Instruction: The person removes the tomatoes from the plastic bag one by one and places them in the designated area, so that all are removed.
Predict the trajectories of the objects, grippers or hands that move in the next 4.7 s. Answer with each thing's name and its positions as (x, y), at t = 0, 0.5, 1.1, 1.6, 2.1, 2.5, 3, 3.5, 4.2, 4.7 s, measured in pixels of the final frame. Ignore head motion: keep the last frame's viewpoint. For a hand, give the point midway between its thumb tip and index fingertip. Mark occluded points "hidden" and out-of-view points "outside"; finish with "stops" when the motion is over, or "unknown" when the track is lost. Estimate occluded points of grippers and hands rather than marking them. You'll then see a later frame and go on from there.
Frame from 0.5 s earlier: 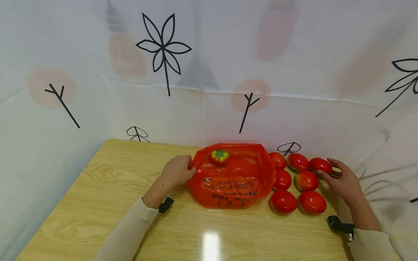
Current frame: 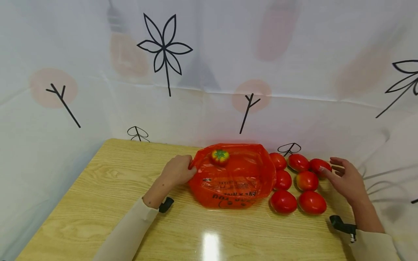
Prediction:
right hand: (334, 164) (327, 158) (315, 156) (297, 157) (279, 155) (267, 153) (256, 155) (246, 158) (233, 160) (228, 160)

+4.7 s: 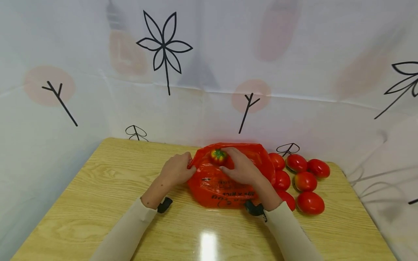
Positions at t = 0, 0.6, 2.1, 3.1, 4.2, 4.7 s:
red tomato with green and yellow top: (218, 157) (214, 161) (211, 165) (219, 159) (230, 161) (242, 160)
right hand: (227, 159) (223, 163) (215, 166) (223, 160) (238, 162) (251, 159)

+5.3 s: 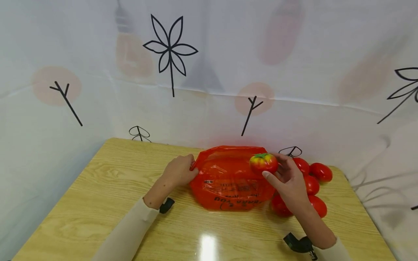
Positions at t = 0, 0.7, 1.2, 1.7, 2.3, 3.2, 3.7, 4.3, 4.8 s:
red tomato with green and yellow top: (263, 164) (279, 167) (290, 167) (303, 168) (317, 171) (329, 175) (334, 179) (334, 184) (331, 187)
right hand: (274, 163) (289, 167) (301, 167) (314, 168) (328, 169) (337, 171) (343, 176) (340, 183) (336, 187)

